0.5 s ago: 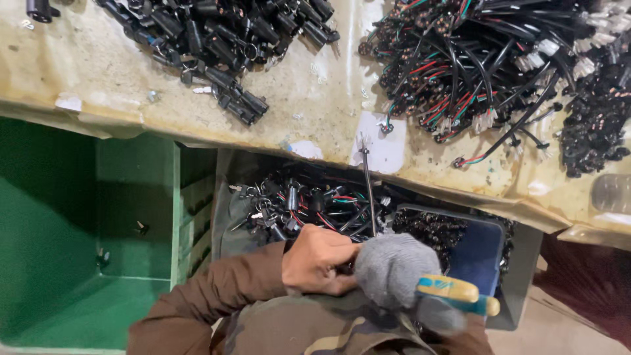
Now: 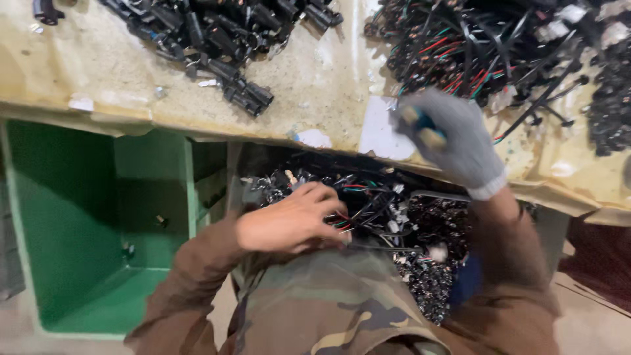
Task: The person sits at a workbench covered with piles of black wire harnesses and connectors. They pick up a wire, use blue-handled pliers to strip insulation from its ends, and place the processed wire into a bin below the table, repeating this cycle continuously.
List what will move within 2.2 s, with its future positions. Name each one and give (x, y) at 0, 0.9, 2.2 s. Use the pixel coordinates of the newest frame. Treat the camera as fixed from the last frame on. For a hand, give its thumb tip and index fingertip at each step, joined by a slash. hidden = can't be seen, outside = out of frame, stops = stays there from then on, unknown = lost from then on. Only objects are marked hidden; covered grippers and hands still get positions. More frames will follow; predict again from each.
blue and yellow handled tool: (421, 127) (534, 107) (379, 179)
black lock cylinder: (257, 94) (324, 127) (342, 176)
black wire harness: (532, 108) (484, 75) (388, 129)
left hand: (311, 252)/(346, 238) (309, 115)/(329, 112) (352, 199)/(355, 174)
right hand: (404, 136)/(403, 128) (472, 84)/(471, 93) (357, 176)/(361, 171)

